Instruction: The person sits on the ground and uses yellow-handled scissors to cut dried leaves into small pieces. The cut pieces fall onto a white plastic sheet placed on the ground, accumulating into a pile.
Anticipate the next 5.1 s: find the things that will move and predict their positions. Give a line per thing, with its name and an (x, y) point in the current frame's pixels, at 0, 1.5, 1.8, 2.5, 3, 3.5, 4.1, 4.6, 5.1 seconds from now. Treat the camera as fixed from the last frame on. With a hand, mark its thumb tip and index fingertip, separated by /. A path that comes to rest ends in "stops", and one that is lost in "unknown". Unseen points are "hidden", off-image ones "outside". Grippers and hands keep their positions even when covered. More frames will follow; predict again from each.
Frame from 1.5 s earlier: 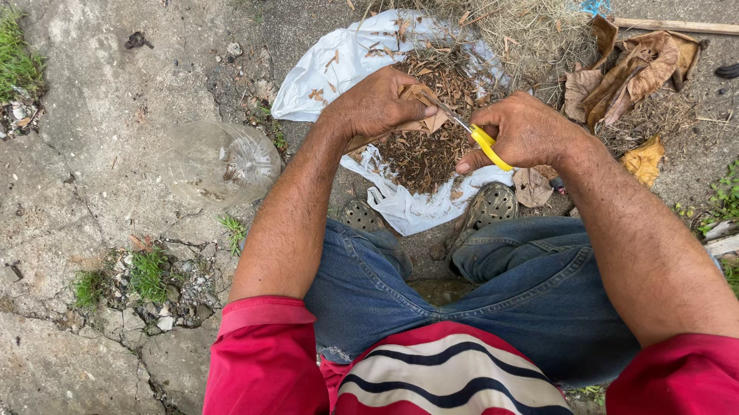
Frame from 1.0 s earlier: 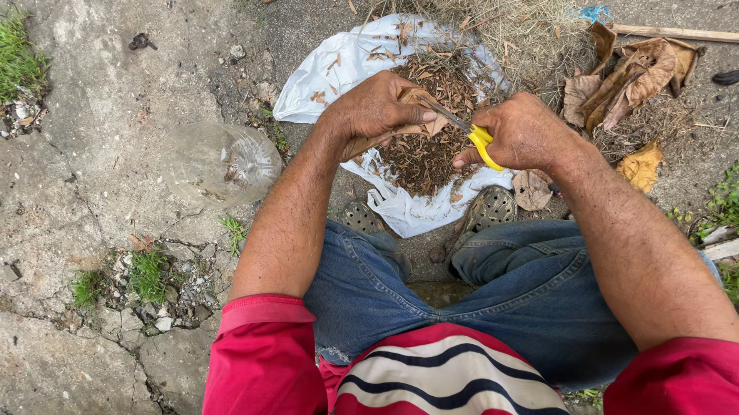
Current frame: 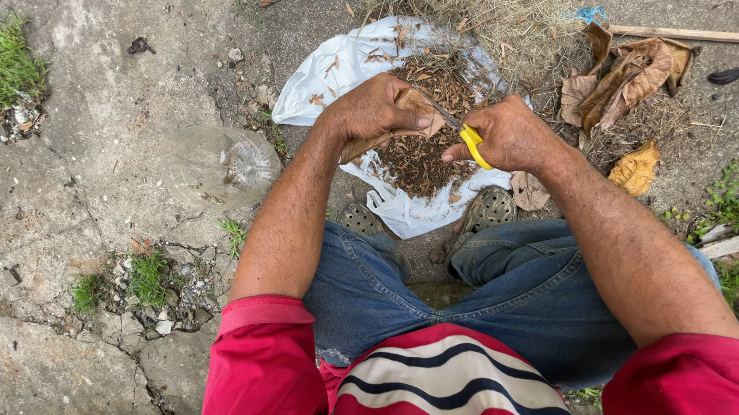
yellow-handled scissors: (460, 127) (480, 85) (485, 90) (478, 95) (480, 122) (472, 133) (465, 136) stops
dried brown leaf: (416, 113) (425, 109) (432, 108) (432, 112) (417, 109) (420, 117) (429, 139) (433, 142) (436, 147)
left hand: (429, 127)/(425, 117) (431, 134)/(414, 119) (440, 126)/(421, 129) (442, 126)/(428, 130) (417, 119)/(416, 115) (423, 126)/(418, 122) (430, 148)/(429, 130) (430, 150)/(426, 141) (428, 156)/(423, 147)
right hand: (446, 163)/(483, 148) (451, 118)/(457, 115) (455, 121)/(461, 117) (446, 126)/(456, 121) (458, 166)/(477, 135) (456, 169)/(483, 146) (451, 176)/(478, 148) (466, 193)/(485, 151) (459, 186)/(490, 151)

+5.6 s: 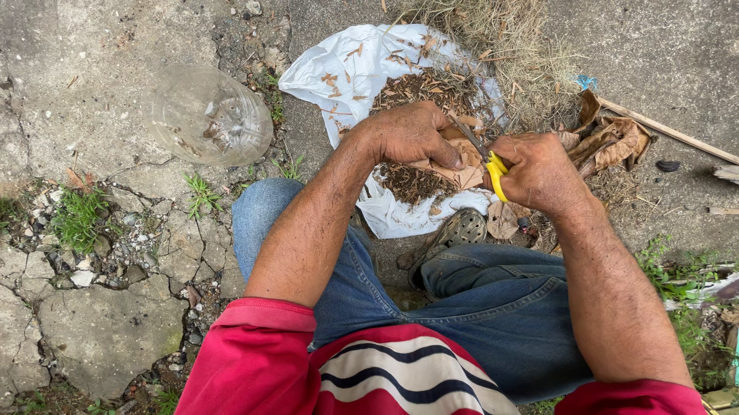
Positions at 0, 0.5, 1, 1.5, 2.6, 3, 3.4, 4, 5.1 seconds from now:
yellow-handled scissors: (486, 156) (511, 163) (500, 160) (499, 160) (503, 159) (506, 161) (500, 160) (493, 159) (481, 162)
dried brown leaf: (462, 159) (460, 141) (458, 138) (458, 141) (459, 140) (455, 136) (456, 135) (457, 144) (457, 159)
left hand: (455, 169)/(454, 154) (463, 150)/(451, 142) (462, 144)/(455, 138) (460, 150)/(446, 143) (461, 146)/(439, 145) (458, 145)/(451, 136) (460, 142)/(449, 137) (462, 148)/(436, 147) (462, 166)/(458, 152)
right hand: (482, 174)/(490, 161) (497, 211)/(517, 174) (485, 202)/(517, 177) (480, 192)/(518, 174) (490, 209)/(521, 177) (492, 214)/(523, 180) (481, 195)/(514, 181) (473, 194)/(512, 178) (467, 195)/(499, 178)

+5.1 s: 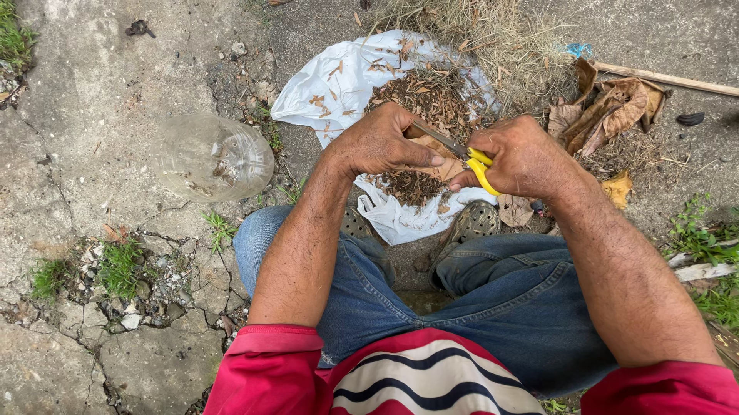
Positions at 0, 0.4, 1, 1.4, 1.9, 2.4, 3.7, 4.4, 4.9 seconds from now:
yellow-handled scissors: (464, 156) (475, 150) (482, 140) (481, 139) (480, 137) (484, 144) (491, 148) (475, 152) (472, 152)
dried brown leaf: (435, 157) (437, 152) (430, 107) (429, 108) (435, 116) (433, 114) (431, 118) (432, 133) (432, 138)
left hand: (439, 163)/(437, 150) (443, 155)/(418, 153) (434, 111)/(429, 109) (431, 111)/(427, 110) (442, 119)/(436, 120) (440, 117)/(433, 120) (438, 124)/(434, 120) (439, 141)/(432, 140) (439, 147)/(431, 144)
right hand: (455, 191)/(486, 168) (464, 198)/(486, 156) (465, 178)/(494, 164) (464, 175)/(492, 164) (461, 173)/(491, 162) (472, 191)/(484, 160) (481, 196)/(491, 165) (466, 198)/(487, 173) (461, 189)/(479, 174)

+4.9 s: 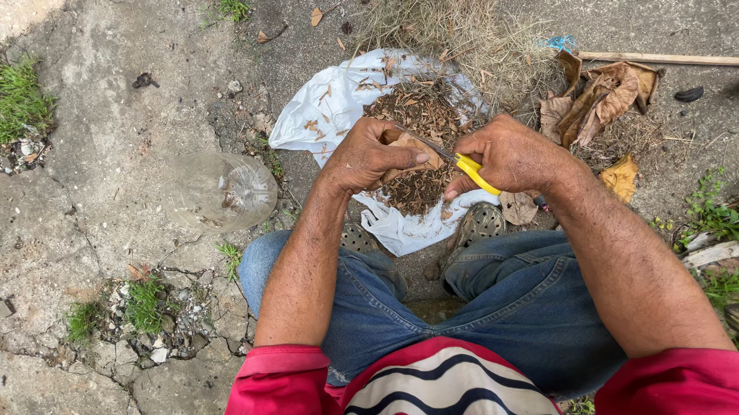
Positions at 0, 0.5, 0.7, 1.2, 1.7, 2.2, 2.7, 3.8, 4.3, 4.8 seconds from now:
yellow-handled scissors: (455, 159) (478, 150) (474, 149) (470, 148) (465, 147) (463, 147) (464, 151) (461, 154) (458, 151) (467, 156)
dried brown leaf: (415, 151) (402, 125) (399, 118) (397, 115) (400, 119) stops
left hand: (422, 159)/(415, 157) (410, 128)/(407, 131) (408, 119)/(405, 124) (405, 117)/(399, 123) (409, 120)/(406, 125) (405, 121)/(404, 122) (417, 122)/(417, 124) (410, 125)/(408, 126) stops
right hand: (448, 196)/(465, 179) (472, 194)/(478, 167) (465, 191)/(470, 165) (459, 189)/(469, 164) (452, 187)/(471, 169) (451, 189)/(466, 166) (454, 190)/(477, 171) (452, 194)/(465, 175) (449, 191)/(464, 174) (463, 202)/(464, 176)

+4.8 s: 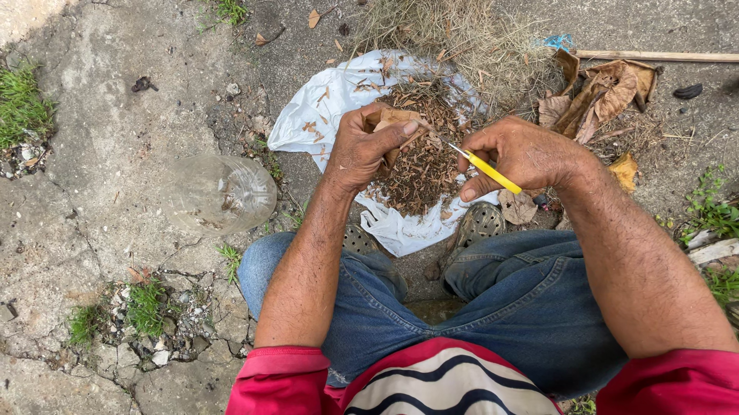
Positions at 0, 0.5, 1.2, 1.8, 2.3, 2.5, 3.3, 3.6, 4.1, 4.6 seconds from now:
yellow-handled scissors: (468, 156) (461, 156) (455, 154) (472, 156) (464, 160) (465, 158) (464, 155) (470, 159) (464, 159) (455, 164)
dried brown leaf: (400, 122) (403, 123) (403, 131) (402, 129) (407, 127) (407, 127) (414, 143) (413, 146) (414, 150) (417, 155)
left hand: (411, 126)/(409, 127) (417, 130)/(411, 132) (419, 137)/(416, 138) (409, 133)/(406, 131) (413, 132)/(410, 136) (414, 132)/(407, 135) (424, 144)/(414, 144) (428, 150)/(420, 148) (422, 152)/(419, 148) (432, 159)/(421, 158)
right hand: (463, 202)/(465, 176) (451, 195)/(468, 180) (447, 194)/(464, 179) (471, 201)/(476, 183) (456, 203)/(467, 181) (454, 198)/(470, 182) (455, 194)/(472, 179) (470, 212)/(478, 176) (454, 197)/(477, 175) (444, 200)/(473, 180)

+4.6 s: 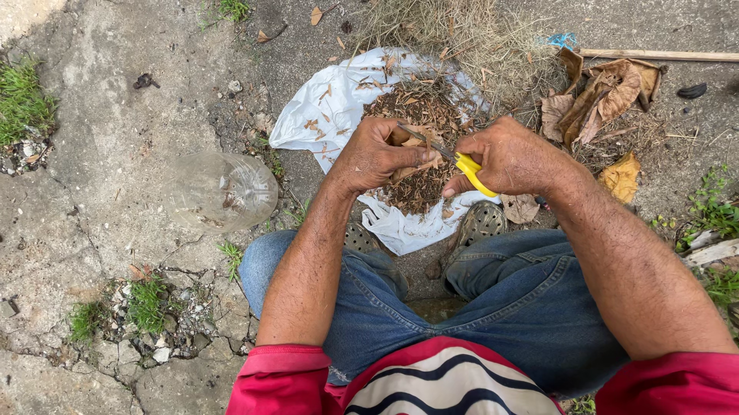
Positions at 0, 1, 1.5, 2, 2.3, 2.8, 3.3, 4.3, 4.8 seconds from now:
yellow-handled scissors: (455, 159) (458, 122) (471, 109) (482, 100) (473, 106) (482, 104) (487, 99) (465, 145) (461, 148)
dried brown leaf: (417, 150) (419, 153) (420, 139) (432, 129) (427, 131) (442, 140) (439, 137) (410, 134) (417, 149)
left hand: (432, 155)/(421, 153) (436, 139)/(421, 145) (440, 153)/(432, 132) (444, 151)/(438, 109) (431, 135)/(435, 111) (448, 150)/(445, 113) (436, 154)/(435, 129) (406, 133)/(424, 145) (415, 153)/(433, 165)
right hand: (444, 196)/(474, 176) (437, 156)/(442, 145) (447, 138)/(454, 137) (456, 127)/(460, 126) (445, 135)/(451, 134) (451, 128)/(456, 130) (455, 113)/(456, 121) (446, 183)/(479, 165) (447, 186)/(478, 165)

